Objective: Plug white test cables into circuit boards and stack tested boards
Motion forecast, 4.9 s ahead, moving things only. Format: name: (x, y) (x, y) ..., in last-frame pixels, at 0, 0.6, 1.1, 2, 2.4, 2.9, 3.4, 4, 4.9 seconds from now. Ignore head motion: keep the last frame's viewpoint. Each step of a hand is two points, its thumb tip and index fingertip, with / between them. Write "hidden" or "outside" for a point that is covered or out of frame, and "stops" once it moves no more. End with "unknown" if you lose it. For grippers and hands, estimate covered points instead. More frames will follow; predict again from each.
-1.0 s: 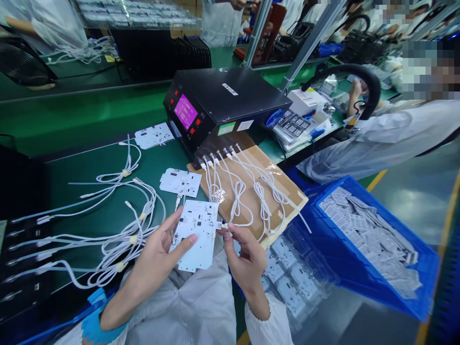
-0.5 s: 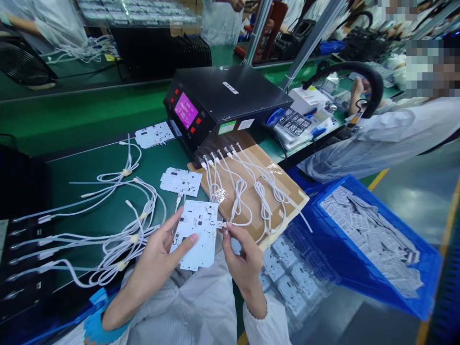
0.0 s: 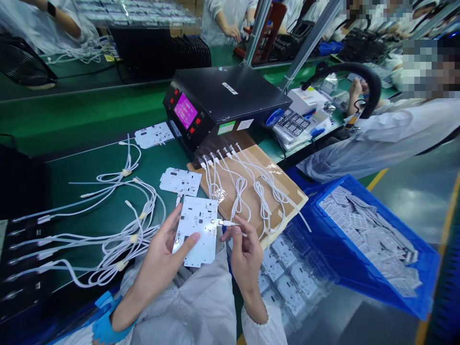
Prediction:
white circuit board: (197, 231) (198, 233) (202, 231) (204, 236) (204, 234) (209, 237) (210, 238) (213, 236) (216, 235)
white test cable: (230, 223) (231, 227) (235, 223) (237, 233) (256, 230) stops
left hand: (199, 228)/(180, 203) (200, 232)/(181, 205) (203, 227)/(184, 202) (204, 235)/(191, 208) (203, 236)/(188, 209) (210, 240)/(206, 221) (211, 239)/(209, 220) (216, 237)/(214, 218) (218, 240)/(214, 221)
right hand: (235, 228)/(234, 217) (235, 226)/(231, 225) (236, 238)/(273, 222) (256, 223)/(243, 216) (246, 224)/(245, 222) (223, 225)/(213, 219) (218, 228)/(211, 225) (217, 227)/(210, 224) (223, 232)/(216, 226)

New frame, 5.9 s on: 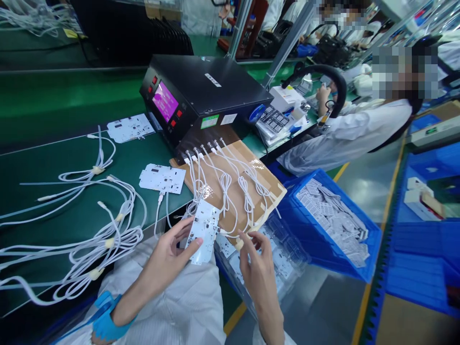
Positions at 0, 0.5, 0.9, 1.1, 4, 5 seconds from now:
white circuit board: (203, 231) (217, 230) (215, 223) (215, 223) (218, 235) (218, 235)
white circuit board: (130, 128) (130, 128) (130, 128) (130, 128) (109, 110) (175, 213)
white test cable: (247, 201) (251, 211) (257, 223) (271, 235) (289, 205) (249, 252)
left hand: (202, 237)/(198, 217) (219, 238)/(210, 218) (220, 235)/(207, 215) (220, 232)/(208, 215) (127, 103)/(97, 91) (194, 200)/(176, 182)
right hand: (246, 246)/(237, 231) (256, 250)/(244, 232) (258, 244)/(254, 238) (266, 238)/(265, 235) (272, 205)/(265, 198) (224, 223)/(220, 223)

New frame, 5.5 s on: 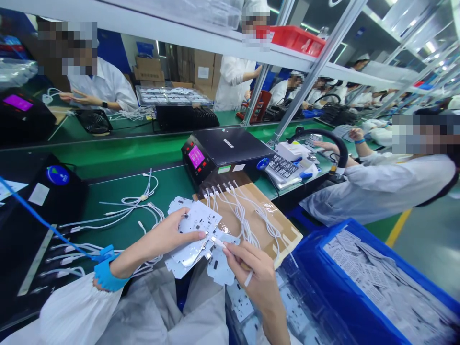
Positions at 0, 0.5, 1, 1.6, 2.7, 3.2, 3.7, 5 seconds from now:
white circuit board: (193, 238) (198, 243) (204, 258) (208, 272) (219, 272) (227, 275) (234, 277) (238, 275)
white circuit board: (180, 220) (181, 219) hidden hidden hidden hidden (225, 262) (199, 243)
white test cable: (227, 248) (236, 252) (250, 255) hidden (241, 283) (248, 294) (258, 288) (261, 283)
left hand: (209, 231)/(198, 216) (205, 233)/(200, 216) (209, 244)/(211, 235) (219, 256)/(224, 243) (224, 260)/(220, 243) unknown
right hand: (228, 251)/(223, 248) (255, 247)/(236, 235) (263, 217)/(256, 225) (219, 244)/(213, 242) (237, 286)/(238, 282) (247, 298)/(247, 299) (260, 292)/(251, 289) (265, 295)/(259, 283)

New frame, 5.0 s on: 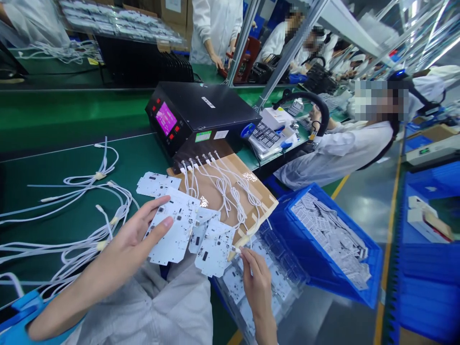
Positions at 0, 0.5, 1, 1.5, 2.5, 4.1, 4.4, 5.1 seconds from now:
white circuit board: (173, 227) (198, 237) (207, 221) (204, 220) (201, 226) (223, 232) (224, 232) (227, 231)
white test cable: (254, 200) (255, 229) (256, 214) (237, 219) (232, 225) hidden hidden hidden
left hand: (172, 212)/(168, 197) (201, 224)/(196, 207) (211, 210)/(197, 190) (207, 210)/(195, 191) (202, 214)/(193, 196) unknown
right hand: (244, 258)/(239, 250) (251, 246)/(251, 240) (257, 216)/(252, 208) (236, 220)/(230, 215) (230, 226)/(224, 222) (236, 207)/(230, 204) (240, 210)/(233, 205) (238, 214)/(234, 215)

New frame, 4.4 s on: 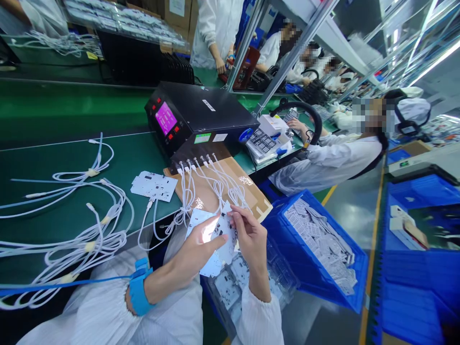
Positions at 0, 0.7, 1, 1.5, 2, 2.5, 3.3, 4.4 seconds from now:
white circuit board: (219, 235) (223, 233) (224, 234) (227, 229) (230, 228) (234, 228) (235, 230) (239, 222)
left hand: (233, 232)/(225, 211) (234, 233)/(225, 214) (232, 238)/(225, 214) (235, 235)/(237, 213) (237, 233)/(239, 213) (242, 237)/(241, 212) (244, 238)/(244, 213) (244, 225)/(238, 207)
right hand: (236, 213)/(229, 207) (234, 216)/(230, 217) (233, 216)/(229, 218) (236, 216)/(233, 210) (239, 216)/(236, 216) (243, 217)/(239, 216) (245, 219)/(240, 217) (244, 258)/(247, 240)

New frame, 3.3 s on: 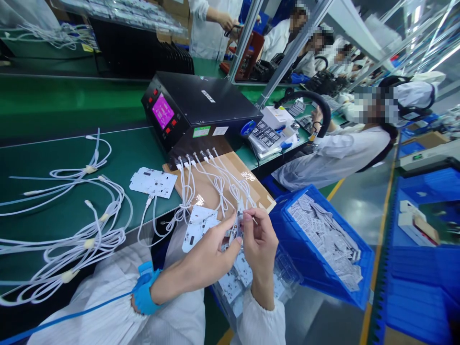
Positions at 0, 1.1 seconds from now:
white circuit board: (236, 228) (240, 219)
left hand: (245, 237)/(245, 210) (246, 223)/(240, 204)
right hand: (246, 216)/(241, 214) (245, 256)/(248, 238)

